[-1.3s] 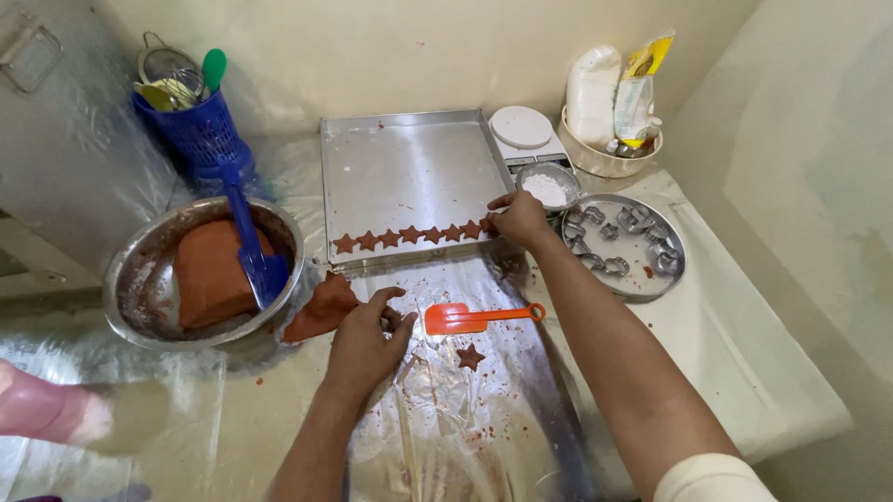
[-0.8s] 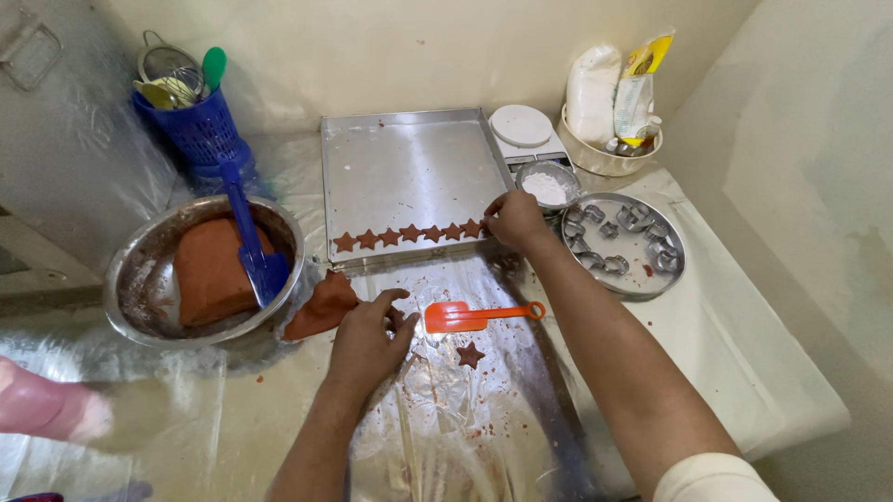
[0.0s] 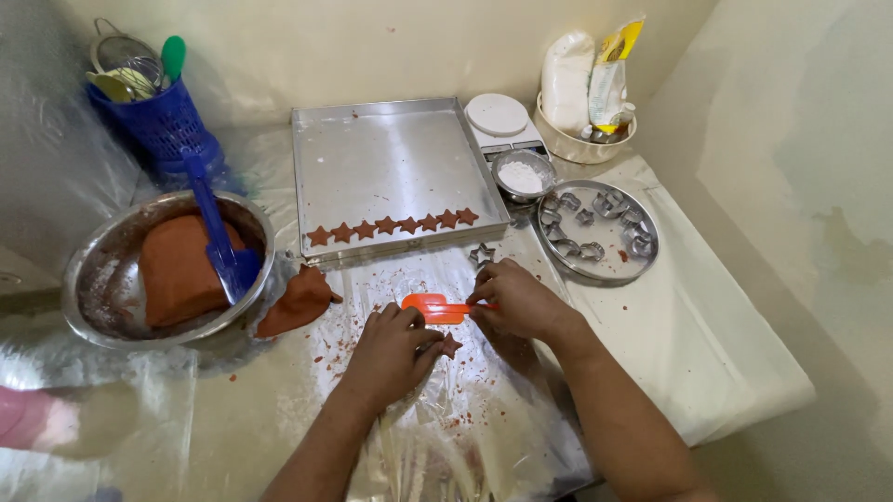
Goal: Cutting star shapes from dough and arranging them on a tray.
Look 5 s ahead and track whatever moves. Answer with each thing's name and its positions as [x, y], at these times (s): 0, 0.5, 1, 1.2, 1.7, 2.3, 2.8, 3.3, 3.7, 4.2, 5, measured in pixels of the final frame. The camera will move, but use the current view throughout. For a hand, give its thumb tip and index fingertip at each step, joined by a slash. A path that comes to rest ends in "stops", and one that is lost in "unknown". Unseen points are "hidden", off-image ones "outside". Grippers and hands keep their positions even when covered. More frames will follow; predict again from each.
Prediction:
orange spatula: [448, 308] [450, 313] [460, 296] [488, 306] [492, 336] [460, 299] [448, 298] [431, 314] stops
brown dough star: [448, 346] [448, 346] [448, 346] [448, 346] [448, 344] hidden hidden [422, 305] [467, 221] [483, 209] hidden
left hand: [440, 351]/[438, 343] [434, 349]/[435, 340] [420, 331]/[423, 316] [434, 345]/[432, 329] [450, 350]/[438, 343] [416, 306]/[409, 294] [402, 304]/[396, 296] [418, 314]/[406, 293] [397, 301]/[390, 284] [387, 296]/[381, 284] [390, 300]/[383, 286]
right hand: [480, 313]/[471, 304] [475, 325]/[473, 310] [484, 303]/[483, 293] [523, 305]/[514, 301] [522, 325]/[512, 318] [486, 300]/[485, 291] [477, 299]/[474, 291] [432, 321]/[422, 296] [473, 231]/[469, 216] [485, 206]/[485, 195] [483, 215]/[482, 209]

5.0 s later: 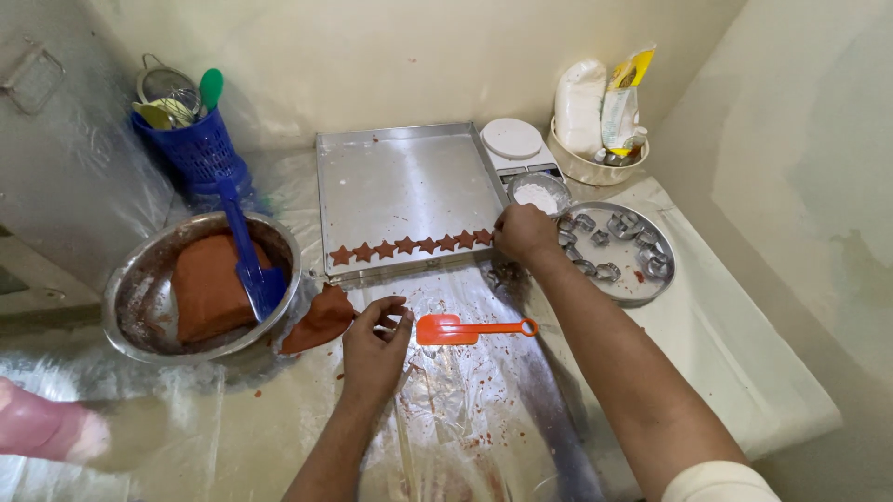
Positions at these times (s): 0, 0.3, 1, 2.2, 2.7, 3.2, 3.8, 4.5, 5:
small lump of brown dough: [321, 319] [321, 319] [314, 315] [307, 323] [338, 305] hidden hidden hidden [384, 315]
left hand: [411, 316]/[404, 302] [396, 313]/[390, 297] [356, 314]/[343, 292] [348, 306]/[341, 296] [352, 297]/[346, 291] [341, 303]/[340, 297] [369, 309]/[352, 299] [375, 317]/[367, 310] [367, 281]/[381, 288]
right hand: [499, 234]/[498, 228] [493, 233]/[495, 227] [489, 296]/[487, 284] [479, 307]/[476, 292] [478, 308]/[476, 292] [472, 309]/[471, 294] [387, 294]/[384, 288] [411, 286]/[406, 279] [413, 310]/[408, 300]

